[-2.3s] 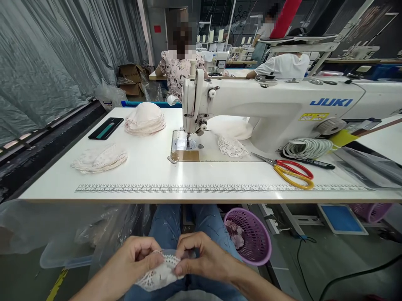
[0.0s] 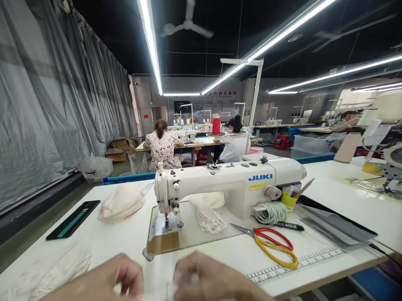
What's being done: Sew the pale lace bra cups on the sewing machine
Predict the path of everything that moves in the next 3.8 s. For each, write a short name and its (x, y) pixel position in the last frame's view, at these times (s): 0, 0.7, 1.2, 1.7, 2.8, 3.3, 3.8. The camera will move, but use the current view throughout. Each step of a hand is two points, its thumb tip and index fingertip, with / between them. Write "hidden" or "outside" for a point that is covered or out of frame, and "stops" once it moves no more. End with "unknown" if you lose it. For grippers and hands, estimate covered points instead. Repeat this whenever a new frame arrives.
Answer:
pale lace bra cup: (160, 293) (167, 248) (173, 234) (172, 229) (170, 222) stops
right hand: (175, 299)/(178, 293) (173, 245)/(171, 242) (177, 220)/(174, 224) unknown

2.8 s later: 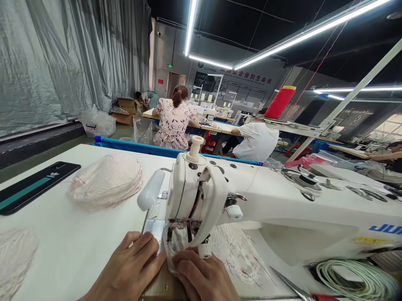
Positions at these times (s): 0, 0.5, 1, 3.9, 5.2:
pale lace bra cup: (237, 253) (237, 253) (237, 253) (220, 293) hidden
right hand: (182, 267)/(178, 276) (180, 270)/(176, 276) (176, 278)/(179, 277) outside unknown

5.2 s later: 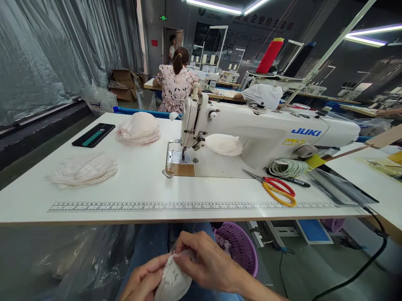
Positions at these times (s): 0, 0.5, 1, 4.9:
pale lace bra cup: (172, 283) (171, 287) (167, 291) (167, 279)
right hand: (181, 259)/(178, 258) (183, 273)/(184, 263) outside/(177, 287) (198, 300)/(176, 267)

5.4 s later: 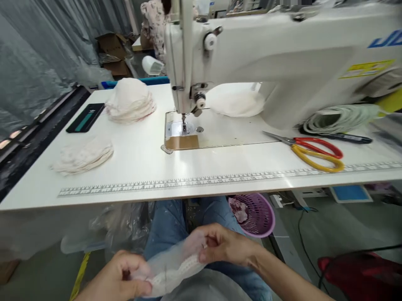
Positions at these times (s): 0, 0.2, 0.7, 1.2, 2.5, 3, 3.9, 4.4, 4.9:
pale lace bra cup: (172, 267) (170, 279) (168, 281) (168, 278) (181, 164) (171, 166) (178, 166) stops
right hand: (199, 264)/(182, 249) (198, 299)/(178, 265) (188, 289)/(181, 278) (184, 294)/(177, 268) (201, 181)/(211, 181) (189, 173)/(186, 175) (184, 207)/(189, 209) (180, 191)/(182, 197) (197, 217)/(199, 203)

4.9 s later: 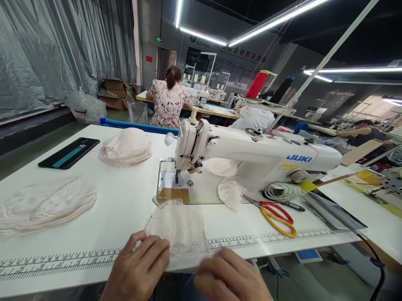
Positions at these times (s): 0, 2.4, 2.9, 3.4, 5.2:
pale lace bra cup: (178, 232) (173, 176) (173, 174) (174, 174) outside
pale lace bra cup: (231, 194) (231, 194) (231, 194) (231, 194) (222, 260)
left hand: (162, 256)/(173, 254) (183, 194)/(180, 182) (180, 192)/(178, 188) (174, 189)/(175, 185) outside
right hand: outside/(198, 283) (193, 177)/(189, 180) (186, 190)/(185, 188) (186, 191)/(186, 187) (237, 255)/(238, 267)

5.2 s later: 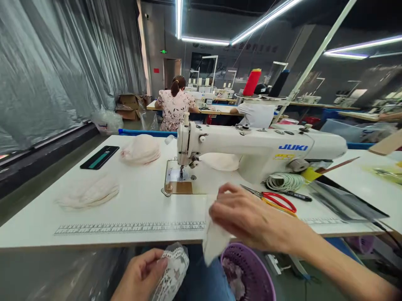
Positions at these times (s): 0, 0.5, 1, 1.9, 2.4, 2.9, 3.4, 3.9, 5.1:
pale lace bra cup: (172, 272) outside outside outside outside outside outside outside outside
pale lace bra cup: (215, 234) outside outside outside outside outside outside outside outside
right hand: (217, 219)/(218, 229) (168, 273)/(170, 275) (168, 291)/(171, 285) outside outside/(147, 289) (156, 298)/outside outside outside outside

